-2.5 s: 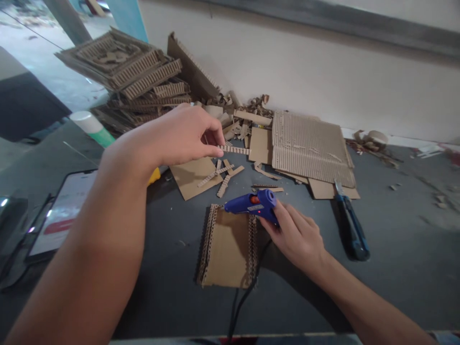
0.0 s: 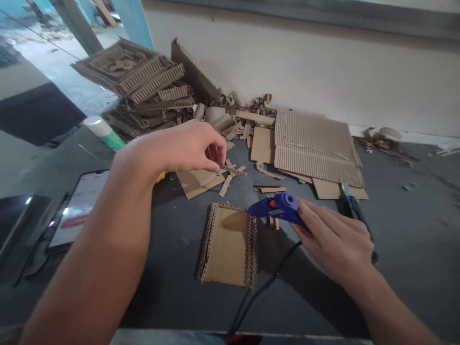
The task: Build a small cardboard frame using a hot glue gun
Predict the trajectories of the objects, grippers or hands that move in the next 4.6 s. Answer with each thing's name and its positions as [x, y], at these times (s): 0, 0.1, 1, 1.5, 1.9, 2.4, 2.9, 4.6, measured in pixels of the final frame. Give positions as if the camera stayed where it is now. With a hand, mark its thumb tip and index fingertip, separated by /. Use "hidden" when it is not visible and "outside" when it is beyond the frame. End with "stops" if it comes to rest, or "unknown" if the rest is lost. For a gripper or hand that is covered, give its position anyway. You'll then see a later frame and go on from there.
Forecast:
blue hot glue gun: [279, 207] [281, 207] [297, 188] [294, 189] [294, 189] [293, 191] [291, 191] hidden
thin corrugated cardboard strip: [231, 170] [235, 171] [239, 209] [238, 208] [240, 210] [242, 210] [245, 213] hidden
thin corrugated cardboard strip: [272, 220] [272, 220] [272, 220] [272, 220] [272, 220] [272, 220] [272, 220] [270, 200]
left hand: [224, 168]/[219, 167] [224, 170]/[219, 168] [225, 210]/[223, 212] [224, 209]/[222, 213] [222, 207]/[224, 212] [239, 211]/[236, 207] [245, 213]/[240, 212] [264, 200]/[270, 202]
right hand: [294, 218]/[289, 201] [295, 217]/[289, 201] [289, 201]/[300, 197] [286, 202]/[298, 197] [285, 203]/[299, 200] stops

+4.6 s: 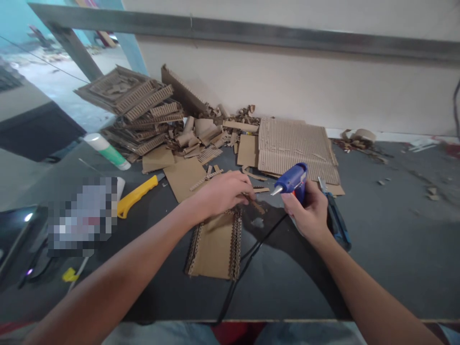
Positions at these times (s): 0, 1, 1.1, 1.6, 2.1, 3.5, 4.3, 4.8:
blue hot glue gun: hidden [283, 182] [274, 188] [240, 204] [236, 206] [240, 209] [249, 211] [267, 191]
thin corrugated cardboard strip: [248, 199] [212, 182] [211, 179] [219, 185] [218, 187] [220, 188] [220, 187] [215, 184]
left hand: [246, 200]/[251, 202] [218, 189]/[211, 189] [214, 188]/[203, 189] [216, 192]/[214, 194] [217, 194]/[215, 195] [217, 195]/[215, 196] [218, 195]/[214, 196] [214, 191]/[212, 193]

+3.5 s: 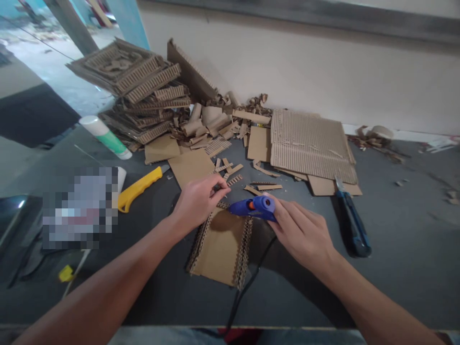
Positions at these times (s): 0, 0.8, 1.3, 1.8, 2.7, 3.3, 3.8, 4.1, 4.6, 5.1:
blue hot glue gun: [257, 207] [267, 210] [285, 188] [292, 176] [287, 180] stops
thin corrugated cardboard strip: [232, 182] [232, 182] [226, 178] [241, 196] [241, 205] stops
left hand: [228, 190]/[224, 191] [228, 190]/[224, 191] [224, 185]/[221, 187] [233, 197]/[234, 195] [231, 205]/[229, 211] [228, 206]/[230, 211] [242, 206]/[244, 205] [244, 205]/[242, 205] [245, 208]/[243, 206] [246, 209]/[242, 208]
right hand: [272, 214]/[263, 195] [287, 214]/[277, 198] [279, 201]/[295, 204] [282, 190]/[288, 186] [279, 193]/[286, 191] stops

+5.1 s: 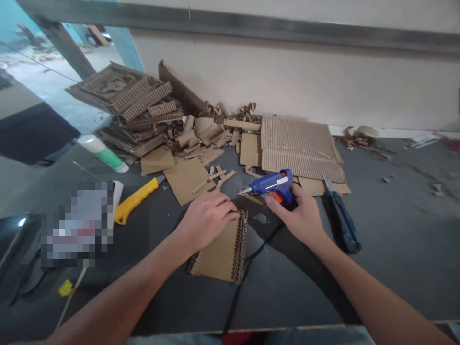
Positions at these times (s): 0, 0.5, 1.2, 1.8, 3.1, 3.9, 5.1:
blue hot glue gun: [275, 185] [280, 180] [287, 193] [307, 183] [277, 189] [276, 192] [273, 192]
small cardboard frame with corrugated edges: [219, 246] [219, 246] [225, 220] [247, 183] [244, 172] [248, 175] [249, 176]
thin corrugated cardboard strip: [236, 213] [227, 211] hidden hidden hidden hidden hidden
left hand: [239, 214]/[236, 213] [214, 201]/[212, 197] [230, 203]/[240, 203] [224, 188]/[220, 173] [232, 197]/[227, 194] [234, 199]/[228, 197] [235, 198]/[228, 198]
right hand: [268, 199]/[275, 196] [271, 196]/[276, 193] [270, 199]/[275, 203] [279, 190]/[291, 198] [273, 199]/[288, 204] [278, 199]/[285, 195] [281, 200]/[282, 194]

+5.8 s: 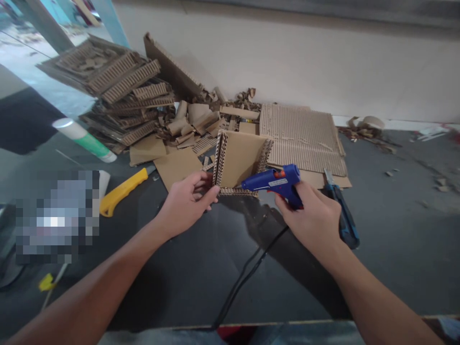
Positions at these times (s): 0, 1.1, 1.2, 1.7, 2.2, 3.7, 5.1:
blue hot glue gun: [277, 181] [280, 181] [280, 180] [279, 180] [282, 179] [291, 177] [287, 177]
small cardboard frame with corrugated edges: [241, 163] [239, 161] [239, 160] [239, 160] [241, 158] [226, 161] [237, 196]
left hand: [221, 188]/[215, 183] [218, 186]/[214, 179] [218, 186]/[214, 179] [218, 186]/[213, 179] [216, 186]/[212, 177] [210, 176]/[204, 175] [192, 164]/[224, 182]
right hand: [282, 191]/[284, 181] [285, 190]/[287, 184] [285, 189]/[287, 184] [286, 190]/[287, 182] [287, 190]/[288, 181] [281, 187]/[294, 184] [266, 188]/[275, 194]

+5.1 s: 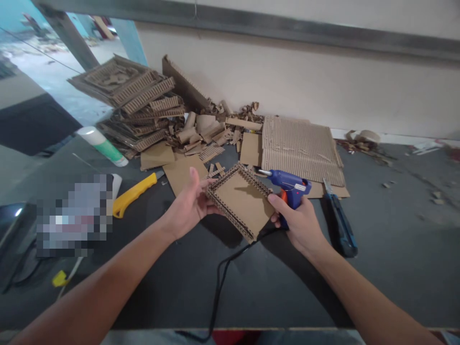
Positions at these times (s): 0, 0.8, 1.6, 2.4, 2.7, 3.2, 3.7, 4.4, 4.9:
blue hot glue gun: [289, 185] [269, 195] [277, 197] [272, 200] [269, 201] [265, 201] [262, 204] [255, 203] [254, 203]
small cardboard frame with corrugated edges: [241, 201] [209, 170] [235, 195] stops
thin corrugated cardboard strip: hidden hidden [232, 201] [233, 200] [231, 199] [230, 191] [232, 194] stops
left hand: [204, 171]/[230, 188] [211, 174]/[208, 173] [228, 205]/[228, 200] [230, 205]/[231, 200] [227, 199]/[227, 201] [223, 194]/[223, 193] [221, 193]/[224, 195] [223, 198]/[225, 199] [223, 198]/[225, 198]
right hand: [269, 195]/[277, 201] [257, 206]/[265, 203] [260, 209]/[268, 204] [260, 210]/[268, 206] [257, 212]/[266, 205] [253, 226]/[268, 190] [266, 214]/[273, 216] [262, 210]/[264, 203] [265, 209]/[264, 201]

